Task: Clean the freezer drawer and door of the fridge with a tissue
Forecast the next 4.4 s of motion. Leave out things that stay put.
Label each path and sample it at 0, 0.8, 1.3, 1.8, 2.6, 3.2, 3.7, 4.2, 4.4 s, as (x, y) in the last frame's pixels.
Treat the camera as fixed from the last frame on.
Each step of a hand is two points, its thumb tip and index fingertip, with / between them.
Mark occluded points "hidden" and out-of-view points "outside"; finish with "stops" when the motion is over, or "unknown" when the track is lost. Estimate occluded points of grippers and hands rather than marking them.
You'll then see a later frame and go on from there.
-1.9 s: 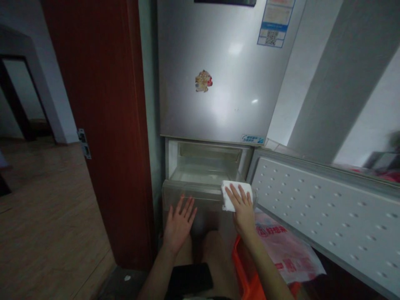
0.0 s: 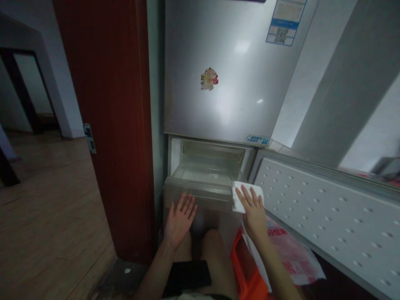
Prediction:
white tissue: (248, 197) (222, 194) (206, 192) (251, 197) (174, 185) (242, 197) (232, 194) (198, 189) (184, 187)

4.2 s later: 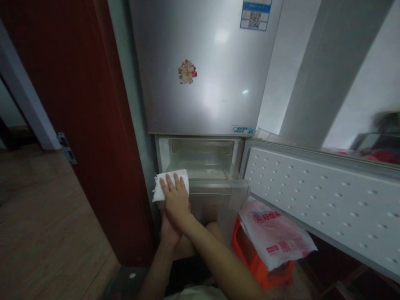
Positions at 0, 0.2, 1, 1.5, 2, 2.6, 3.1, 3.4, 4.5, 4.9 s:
white tissue: (189, 186) (176, 186) (227, 185) (171, 186) (221, 187) (215, 187) (171, 187) (178, 187) (191, 187) (171, 188)

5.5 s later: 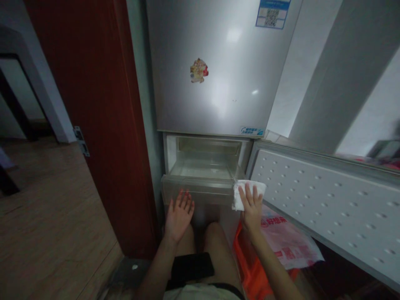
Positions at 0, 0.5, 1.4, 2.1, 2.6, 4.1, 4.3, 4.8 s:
white tissue: (249, 194) (188, 190) (175, 203) (177, 187) (176, 185) (168, 194) (168, 206) (168, 190)
left hand: (175, 198)/(181, 189) (178, 199)/(183, 189) (175, 231)/(174, 227) (165, 215)/(161, 204) (182, 199)/(181, 181) (170, 200)/(172, 184) (172, 213)/(173, 197) (170, 201)/(169, 185)
right hand: (244, 203)/(241, 188) (185, 198)/(179, 185) (170, 210)/(165, 203) (176, 193)/(168, 184) (186, 196)/(181, 191) (244, 200)/(246, 186) stops

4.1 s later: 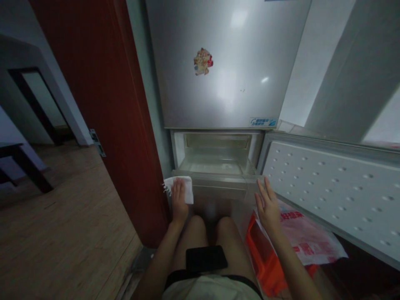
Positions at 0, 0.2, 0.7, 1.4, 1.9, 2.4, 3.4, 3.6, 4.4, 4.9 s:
white tissue: (179, 189) (180, 200) (179, 186) (175, 186) (179, 190) (178, 187) (176, 183) (178, 193) (180, 192) (183, 181)
left hand: (181, 195)/(182, 180) (184, 208)/(184, 192) (181, 196)/(180, 181) (176, 190)/(175, 184) (184, 192)/(185, 191) (180, 182)/(180, 181) (181, 180)/(181, 178) (182, 193)/(183, 193) (184, 193)/(185, 191) (187, 178)/(186, 175)

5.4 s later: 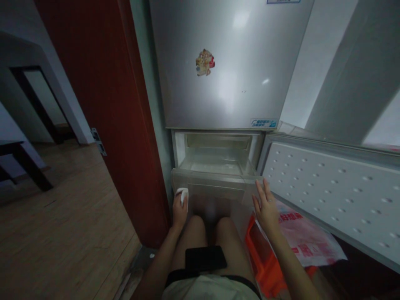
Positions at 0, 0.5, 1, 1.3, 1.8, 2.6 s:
white tissue: (182, 195) (179, 179) (170, 184) (183, 180) (169, 183) (168, 184)
left hand: (185, 196)/(185, 196) (184, 181)/(185, 180) (172, 179)/(173, 179) (188, 184)/(190, 182) (169, 180)/(169, 181) (172, 178)/(174, 178)
right hand: (254, 196)/(257, 182) (253, 196)/(257, 182) (253, 196)/(257, 183) (253, 196)/(257, 182) (253, 196)/(257, 182) (250, 196)/(266, 185)

